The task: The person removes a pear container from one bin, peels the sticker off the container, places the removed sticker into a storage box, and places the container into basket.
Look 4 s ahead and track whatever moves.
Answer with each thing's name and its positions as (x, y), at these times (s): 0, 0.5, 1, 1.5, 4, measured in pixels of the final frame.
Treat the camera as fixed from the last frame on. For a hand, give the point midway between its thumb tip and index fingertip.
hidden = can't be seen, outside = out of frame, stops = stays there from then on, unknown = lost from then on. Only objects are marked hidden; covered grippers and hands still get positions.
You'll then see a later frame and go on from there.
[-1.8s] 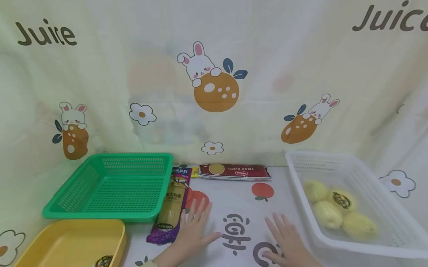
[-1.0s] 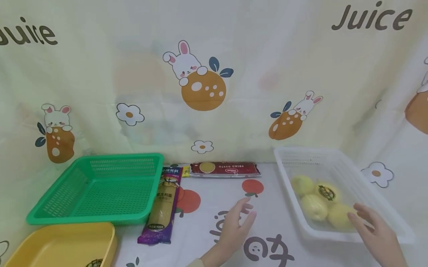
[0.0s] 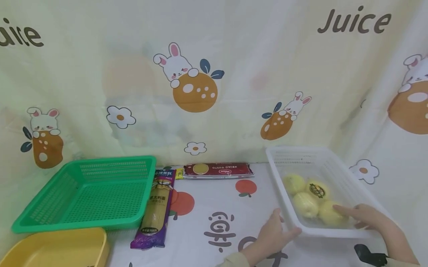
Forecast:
left hand: (296, 218) (302, 216) (303, 220) (301, 223) (257, 180)

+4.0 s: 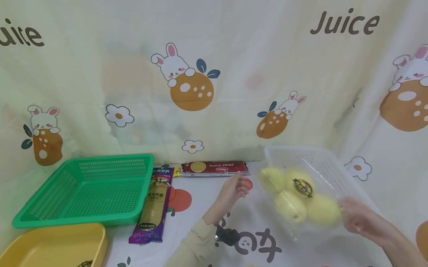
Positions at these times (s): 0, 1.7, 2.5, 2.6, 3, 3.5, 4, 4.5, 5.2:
clear plastic container of pears: (300, 197) (241, 210) (226, 219) (224, 220) (222, 224) stops
left hand: (252, 177) (206, 202) (194, 218) (194, 220) (192, 224) stops
right hand: (341, 205) (281, 192) (266, 204) (264, 206) (260, 210) (261, 212) (262, 215) (263, 215) (246, 202)

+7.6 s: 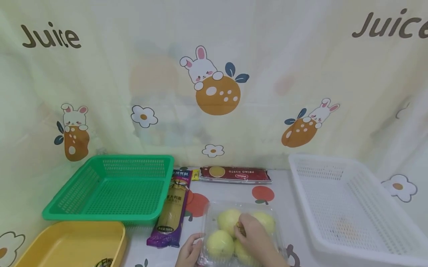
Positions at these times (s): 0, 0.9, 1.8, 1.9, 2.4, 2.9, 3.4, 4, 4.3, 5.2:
black and gold fruit sticker: (241, 226) (242, 225) (244, 228) (244, 228) (245, 226) (247, 226) (249, 225) (252, 224) stops
right hand: (245, 225) (249, 222) (249, 232) (251, 232) (254, 231) (257, 231) (260, 229) (262, 227) stops

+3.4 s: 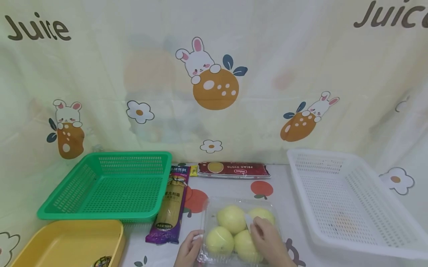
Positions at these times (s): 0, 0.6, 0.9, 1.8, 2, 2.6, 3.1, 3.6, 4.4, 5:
black and gold fruit sticker: (249, 221) (252, 220) (252, 219) (252, 218) (250, 218) (250, 219) (249, 219) (248, 220) (198, 216) (133, 225)
right hand: (260, 225) (261, 223) (262, 222) (261, 221) (261, 220) (260, 220) (259, 220) (259, 220) (212, 217) (152, 224)

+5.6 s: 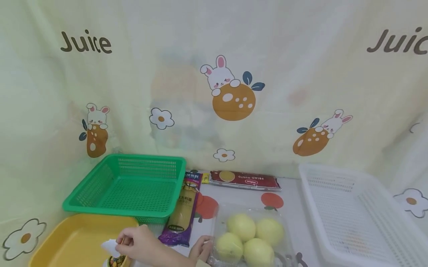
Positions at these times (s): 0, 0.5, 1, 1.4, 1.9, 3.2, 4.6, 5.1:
black and gold fruit sticker: (112, 247) (118, 252) (119, 253) (117, 257) stops
right hand: (129, 242) (133, 247) (134, 250) (132, 255) (130, 257) (200, 228) (288, 258) unknown

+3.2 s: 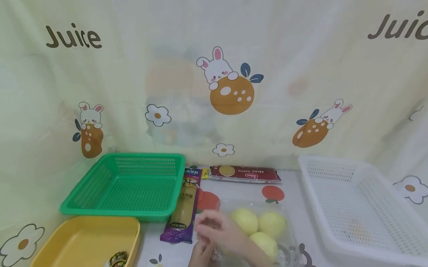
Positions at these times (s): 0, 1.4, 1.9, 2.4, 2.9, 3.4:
clear plastic container of pears: (254, 234) (254, 233) (252, 234) (245, 221) (214, 199) hidden
left hand: (224, 236) (224, 232) (221, 232) (210, 218) (181, 200) unknown
right hand: (203, 227) (291, 251) unknown

